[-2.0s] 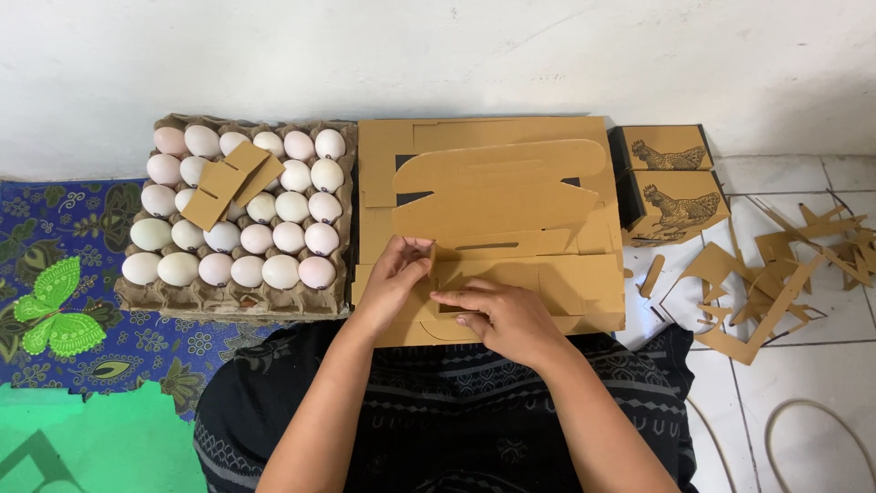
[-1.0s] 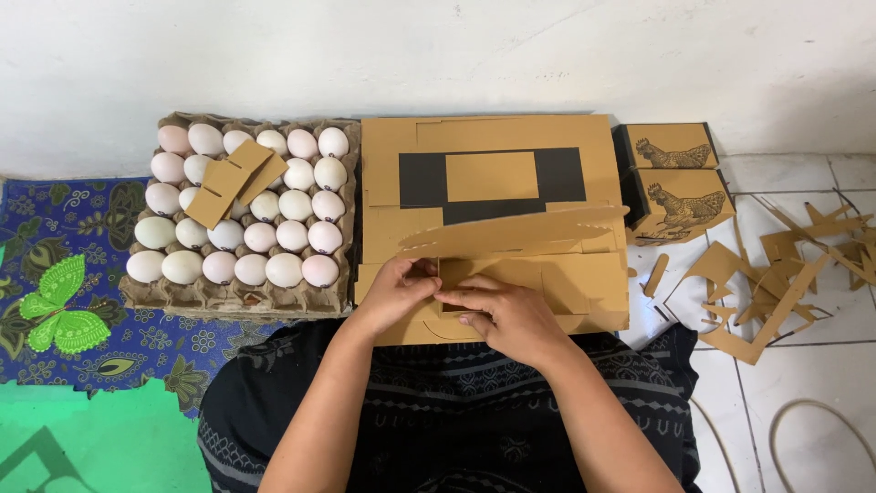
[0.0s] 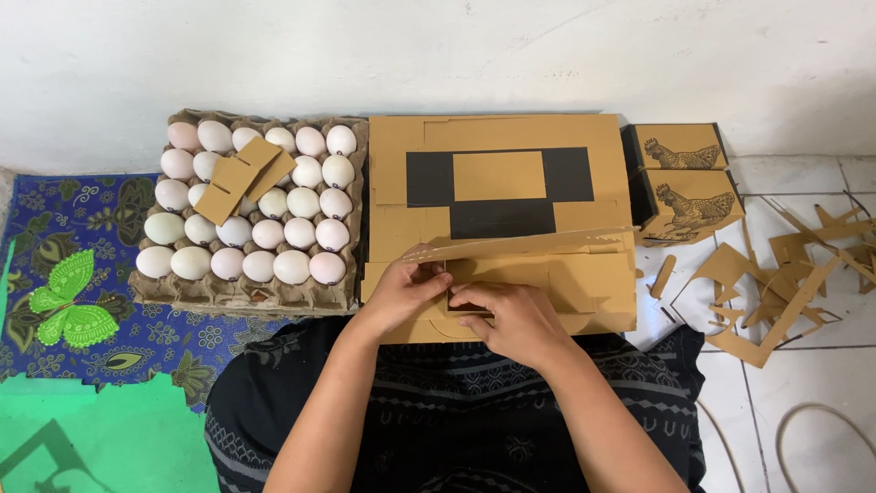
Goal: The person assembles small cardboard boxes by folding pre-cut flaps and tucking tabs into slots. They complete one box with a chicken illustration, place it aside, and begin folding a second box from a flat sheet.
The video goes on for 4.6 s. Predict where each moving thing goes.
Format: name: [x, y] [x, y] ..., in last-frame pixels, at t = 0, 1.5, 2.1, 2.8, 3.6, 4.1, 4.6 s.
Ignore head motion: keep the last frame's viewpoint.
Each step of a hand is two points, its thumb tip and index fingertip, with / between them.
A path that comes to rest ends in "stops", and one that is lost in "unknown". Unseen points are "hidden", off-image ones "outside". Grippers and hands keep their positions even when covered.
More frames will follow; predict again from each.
left hand: [450, 281]/[449, 266] [438, 272]/[448, 280] [419, 269]/[424, 263] [403, 273]/[400, 266] [398, 264]/[389, 264] [397, 271]/[417, 257] [386, 269]/[419, 246]
right hand: [464, 319]/[455, 304] [460, 314]/[439, 299] [458, 316]/[439, 301] [458, 316]/[438, 299] [458, 317]/[436, 297] [459, 317]/[431, 283] [464, 319]/[439, 259]

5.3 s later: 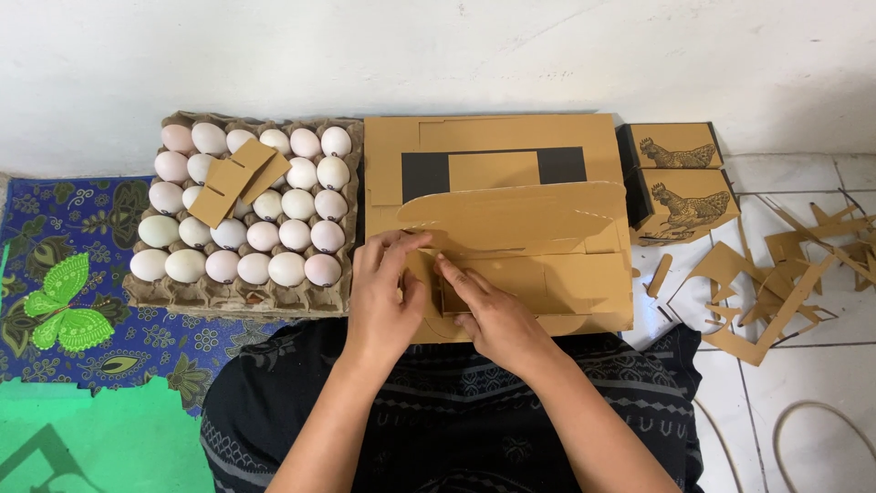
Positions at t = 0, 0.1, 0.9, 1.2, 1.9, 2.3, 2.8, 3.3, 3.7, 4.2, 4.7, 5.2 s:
left hand: [406, 281]/[430, 240] [415, 279]/[433, 235] [430, 264]/[441, 244] [435, 266]/[444, 244] [423, 255]/[447, 249] [430, 258]/[447, 244] [435, 267]/[446, 242] [439, 292]/[440, 257] [451, 320]/[443, 252] stops
right hand: [462, 322]/[436, 258] [462, 322]/[437, 258] [458, 315]/[448, 260] [457, 314]/[449, 260] [458, 314]/[451, 263] [459, 313]/[457, 269] [461, 315]/[467, 292] [468, 316]/[480, 309] [472, 316]/[482, 311] [468, 317]/[473, 309] [467, 310]/[450, 252] [468, 314]/[477, 258]

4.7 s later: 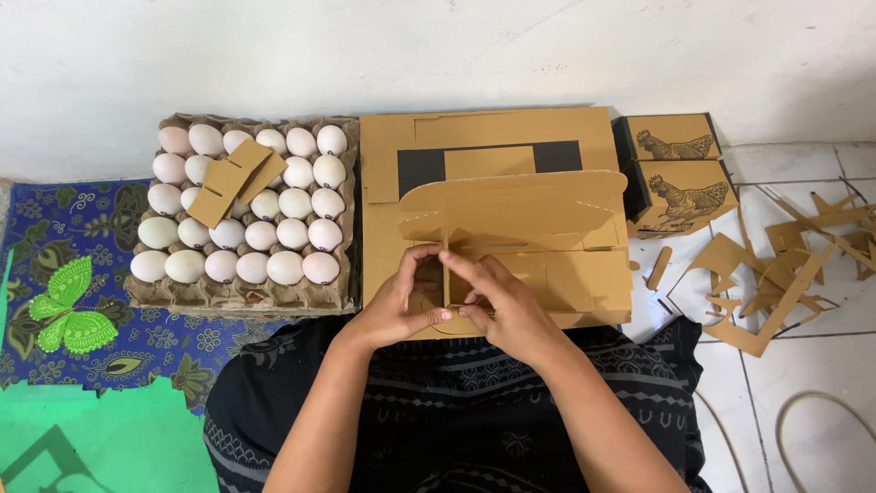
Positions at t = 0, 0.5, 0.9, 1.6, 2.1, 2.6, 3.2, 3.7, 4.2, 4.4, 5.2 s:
brown cardboard box with fold-up flaps: [512, 249] [512, 249] [511, 250] [511, 250] [512, 251] [515, 259] [516, 271] stops
left hand: [453, 317]/[443, 250] [454, 315]/[446, 251] [454, 318]/[451, 256] [453, 322]/[451, 250] [447, 303]/[452, 249] [445, 324]/[439, 258] [461, 329]/[447, 258] stops
right hand: [466, 307]/[446, 249] [467, 311]/[475, 254] [471, 312]/[480, 264] [467, 322]/[470, 272] [469, 324]/[462, 273] [461, 331]/[459, 275] [468, 298]/[465, 275] [475, 291]/[468, 276] [481, 288]/[470, 272] [480, 287]/[469, 270] [468, 289]/[458, 268]

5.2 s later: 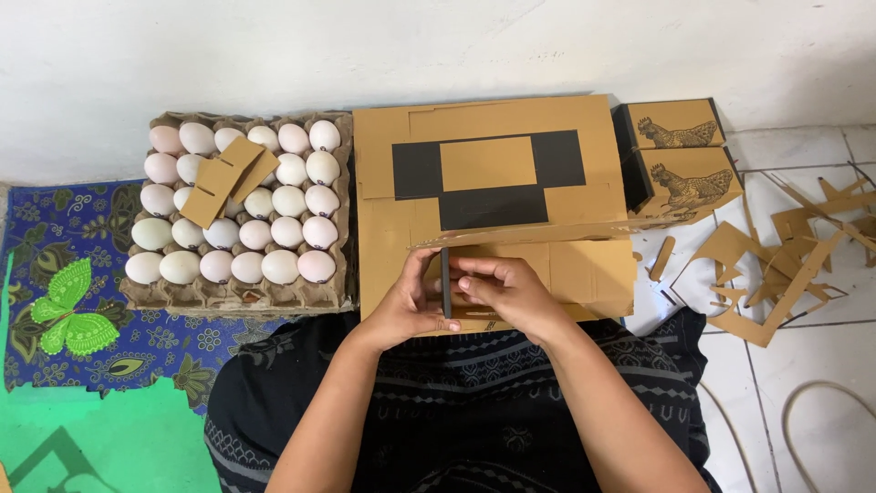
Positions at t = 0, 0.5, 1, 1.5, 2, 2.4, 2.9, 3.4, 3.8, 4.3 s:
brown cardboard box with fold-up flaps: [517, 264] [520, 261] [517, 261] [515, 249] [514, 249] [508, 250] [500, 249] [489, 246] [483, 246] [480, 244]
left hand: [458, 330]/[445, 246] [463, 329]/[448, 247] [462, 332]/[449, 250] [467, 336]/[440, 248] [470, 336]/[439, 249] [465, 328]/[438, 252] [450, 321]/[426, 249] [447, 316]/[418, 244] [446, 315]/[414, 238] [436, 321]/[394, 234]
right hand: [465, 284]/[455, 263] [453, 282]/[459, 260] [481, 269]/[477, 261] [481, 266]/[477, 257] [479, 266]/[473, 260] [457, 305]/[458, 269] [467, 321]/[462, 309] [479, 310]/[470, 311] stops

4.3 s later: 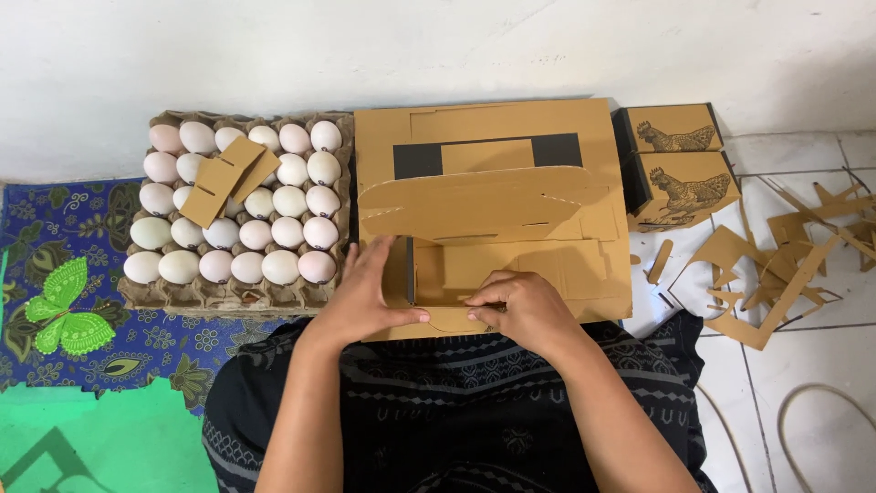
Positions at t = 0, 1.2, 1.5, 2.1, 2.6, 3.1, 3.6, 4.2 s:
brown cardboard box with fold-up flaps: [479, 245] [496, 268] [486, 261] [478, 251] [472, 250] [467, 251] [465, 250] [459, 249]
left hand: [435, 321]/[394, 234] [439, 329]/[432, 246] [438, 324]/[422, 248] [415, 336]/[384, 254] [443, 318]/[444, 313] [460, 310]/[460, 309] [484, 308]/[481, 308] [496, 309]/[488, 305]
right hand: [479, 317]/[470, 311] [457, 292]/[448, 292] [456, 315]/[452, 293] [490, 321]/[487, 319] [486, 321]/[480, 318] [490, 325]/[485, 311] [514, 327]/[509, 308] [542, 277]/[541, 270]

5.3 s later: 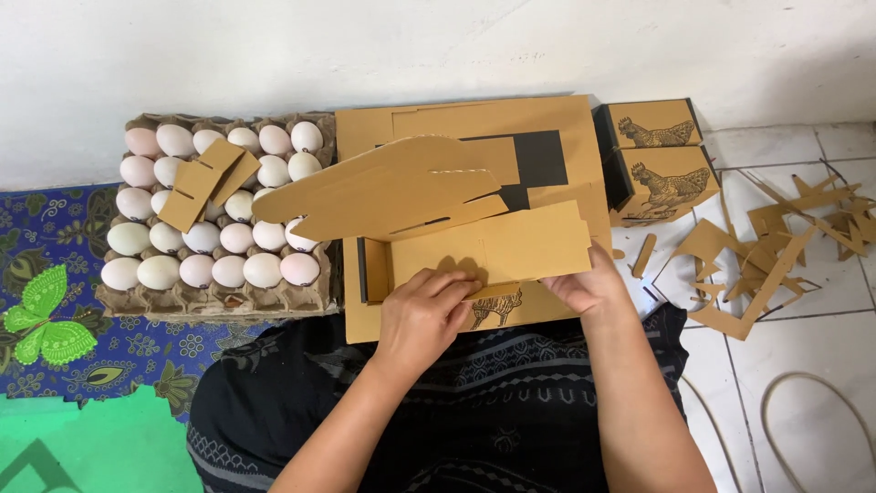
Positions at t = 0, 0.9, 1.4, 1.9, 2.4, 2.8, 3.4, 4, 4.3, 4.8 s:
left hand: [468, 297]/[472, 289] [469, 313]/[469, 307] [473, 309]/[467, 308] [474, 312]/[465, 310] [474, 314]/[464, 308] [472, 311]/[470, 305] [472, 313]/[474, 306] [470, 314]/[467, 306] [478, 313]/[468, 306] [479, 318]/[475, 310]
right hand: [571, 231]/[554, 228] [562, 263]/[550, 258] [568, 270]/[556, 263] [569, 276]/[559, 268] [563, 278]/[555, 269] [559, 242]/[550, 232] [558, 238]/[551, 225] [661, 254]/[663, 242] [671, 250]/[692, 229] [542, 256]/[543, 253]

